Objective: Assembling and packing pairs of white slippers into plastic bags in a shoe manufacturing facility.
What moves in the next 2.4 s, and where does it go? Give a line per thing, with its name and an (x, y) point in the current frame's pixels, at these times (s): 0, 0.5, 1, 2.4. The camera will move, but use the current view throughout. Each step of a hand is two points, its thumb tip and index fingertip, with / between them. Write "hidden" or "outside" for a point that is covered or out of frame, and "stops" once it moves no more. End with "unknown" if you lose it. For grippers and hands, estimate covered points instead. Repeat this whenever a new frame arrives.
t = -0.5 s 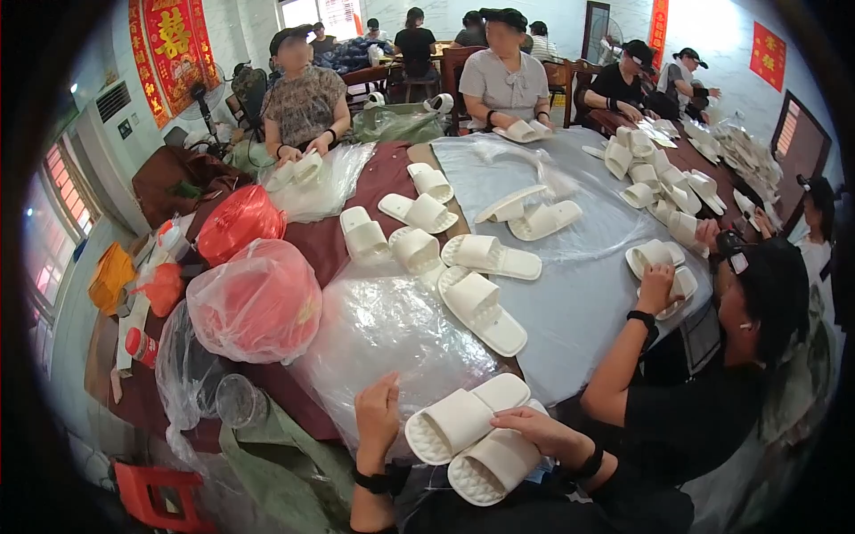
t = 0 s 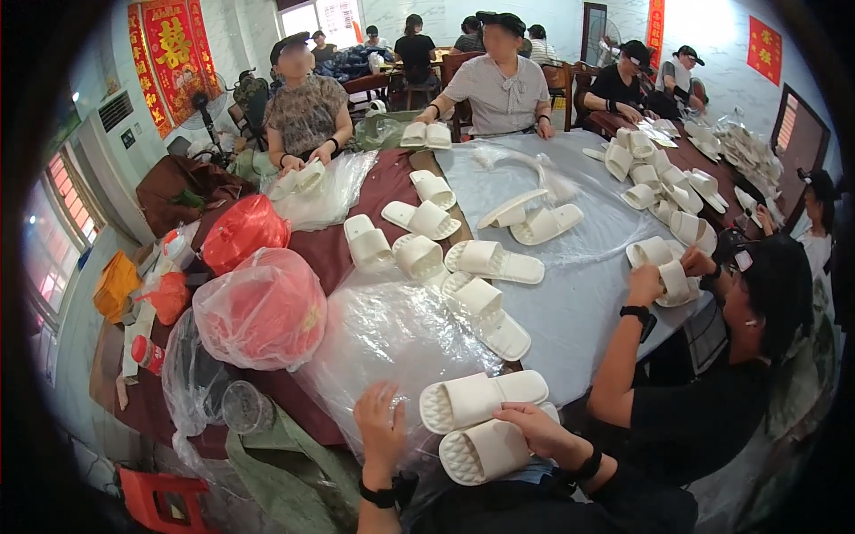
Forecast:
pair of white slippers: (486, 425) (481, 429) (482, 413) (439, 365)
right hand: (495, 412)/(484, 416) (490, 412)/(479, 416) (484, 403)/(474, 406) (449, 382)/(448, 366)

